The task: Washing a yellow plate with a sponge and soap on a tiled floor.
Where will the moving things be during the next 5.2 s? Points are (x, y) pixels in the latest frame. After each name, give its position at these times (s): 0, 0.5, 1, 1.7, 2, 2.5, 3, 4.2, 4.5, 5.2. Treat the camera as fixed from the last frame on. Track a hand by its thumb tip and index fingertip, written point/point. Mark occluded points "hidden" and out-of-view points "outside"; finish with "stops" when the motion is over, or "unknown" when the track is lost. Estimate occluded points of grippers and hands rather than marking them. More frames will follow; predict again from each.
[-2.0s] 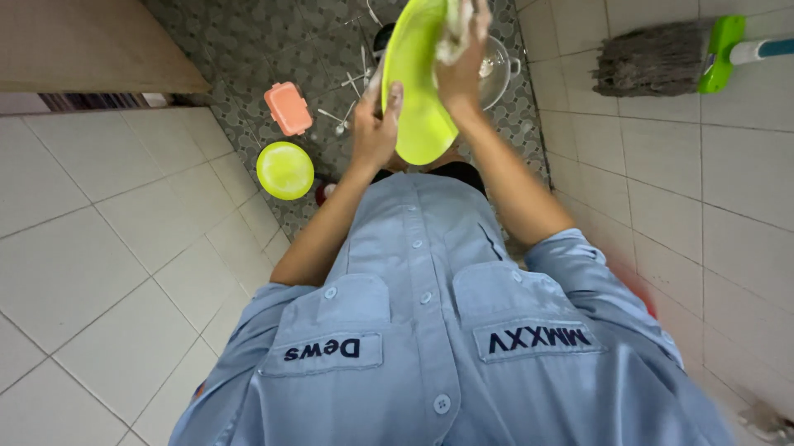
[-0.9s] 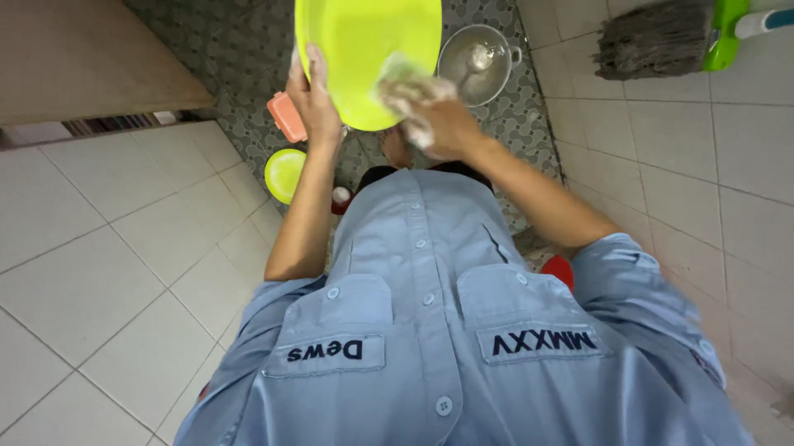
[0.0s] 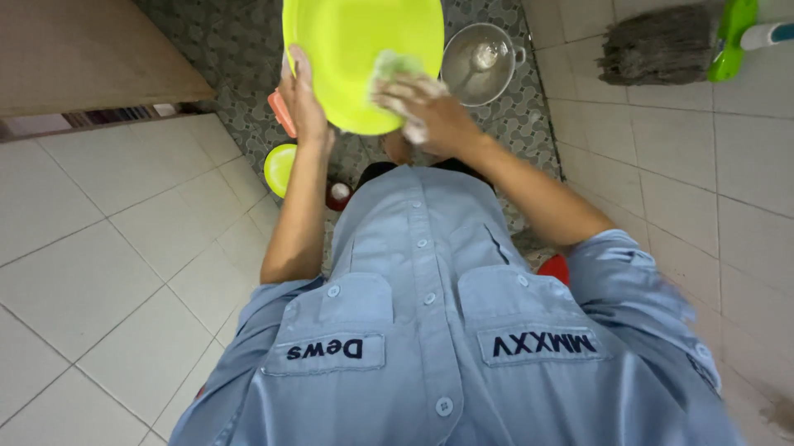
large yellow-green plate: (362, 47) (371, 53) (410, 59) (444, 5) outside outside outside outside outside (464, 0)
soapy green sponge: (395, 78) (420, 55) (424, 23) (485, 34) outside outside outside outside (454, 7) outside
left hand: (306, 53)/(313, 41) (319, 54)/(326, 38) (359, 63)/(363, 49) (416, 27)/(409, 12) outside outside (343, 21)/(331, 1) (395, 11)/outside (419, 6)/outside (445, 11)/outside
right hand: (406, 113)/(376, 86) (420, 94)/(393, 66) (421, 61)/(411, 23) (485, 39)/(466, 20) outside outside (392, 17)/outside outside (476, 34)/(441, 7) (477, 21)/outside

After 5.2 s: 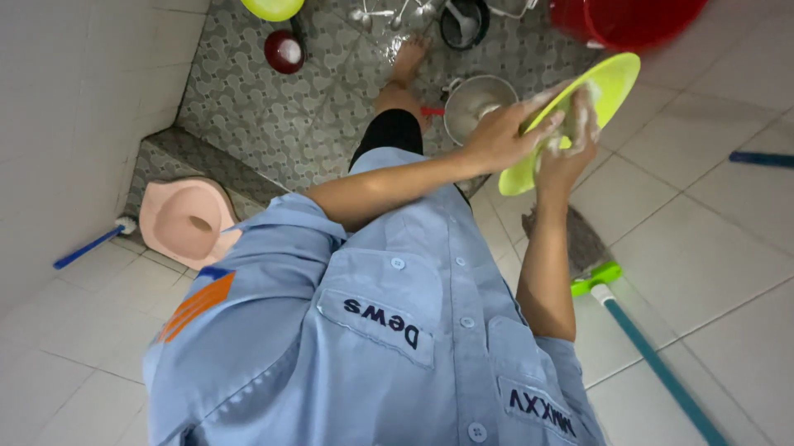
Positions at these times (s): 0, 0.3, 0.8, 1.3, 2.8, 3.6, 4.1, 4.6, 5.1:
large yellow-green plate: (572, 119) (569, 110) (601, 110) (591, 96) (540, 92) (520, 95) (516, 98) (523, 81) (510, 56)
soapy green sponge: (581, 109) (546, 155) (559, 127) (575, 93) (565, 82) (549, 90) (541, 75) (491, 81) (492, 101)
left hand: (555, 116)/(561, 78) (545, 105)/(552, 68) (579, 125)/(591, 85) (548, 102)/(546, 73) (511, 61)/(509, 67) (493, 62)/(501, 49) (475, 64)/(479, 55) (454, 41)/(465, 33) (440, 31)/(453, 16)
right hand: (555, 128)/(577, 92) (537, 173)/(541, 147) (530, 155)/(555, 132) (557, 113)/(591, 93) (553, 100)/(565, 71) (530, 110)/(541, 84) (520, 97)/(541, 60) (489, 114)/(484, 87) (487, 121)/(491, 95)

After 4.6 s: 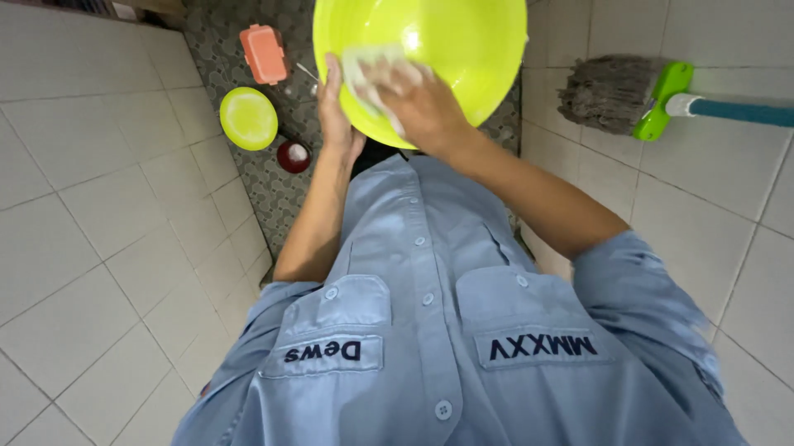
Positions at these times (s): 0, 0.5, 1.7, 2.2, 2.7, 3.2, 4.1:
large yellow-green plate: (419, 50) (393, 39) (398, 53) (435, 67) (449, 55) (441, 49) (441, 52)
soapy green sponge: (376, 72) (391, 86) (414, 66) (482, 53) (461, 40) (436, 25) (455, 2)
left hand: (333, 63)/(348, 49) (317, 64)/(328, 45) (357, 52)/(364, 45) (403, 40)/(397, 46) (427, 64)/(419, 31) (403, 65)/(394, 17) (419, 86)/(418, 36)
right hand: (398, 98)/(371, 81) (404, 104)/(380, 83) (424, 88)/(408, 69) (470, 53)/(473, 35) (468, 31)/(489, 9) (443, 46)/(444, 10) (458, 14)/outside

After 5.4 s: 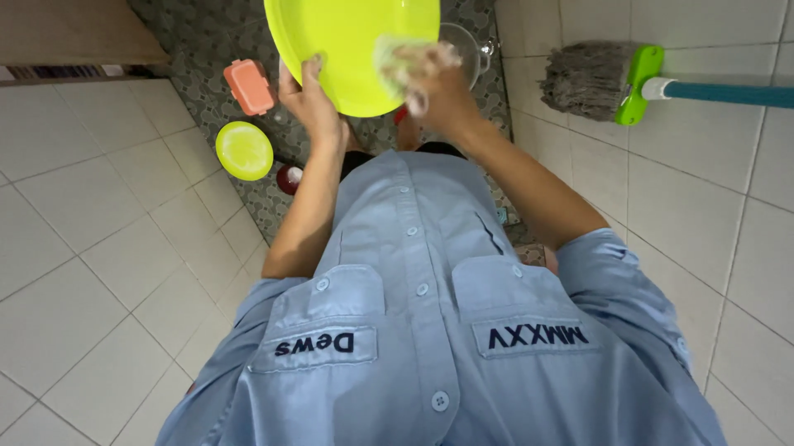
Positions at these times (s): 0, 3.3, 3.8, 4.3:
large yellow-green plate: (351, 35) (330, 71) (334, 108) (334, 108)
soapy green sponge: (399, 62) hidden hidden (437, 123)
left hand: (313, 58)/(310, 44) (303, 106)/(296, 96) (318, 136)/(310, 126) (326, 143)/(326, 146)

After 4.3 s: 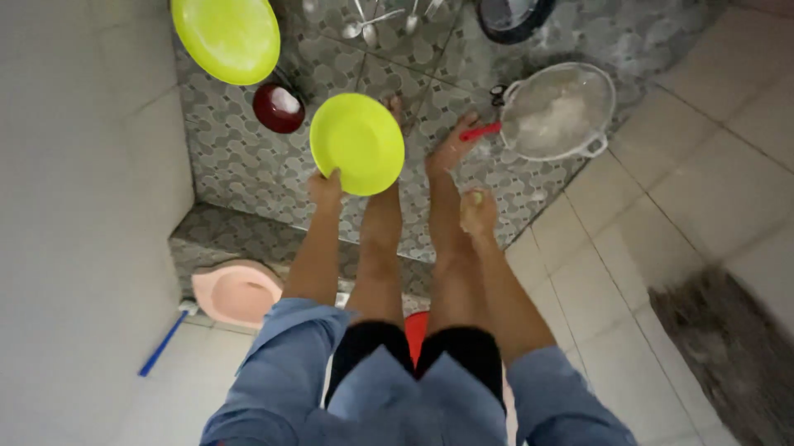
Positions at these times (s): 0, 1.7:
large yellow-green plate: (357, 144) (343, 63)
soapy green sponge: (476, 198) (391, 139)
right hand: (467, 192)/(468, 191) (390, 120)/(388, 123)

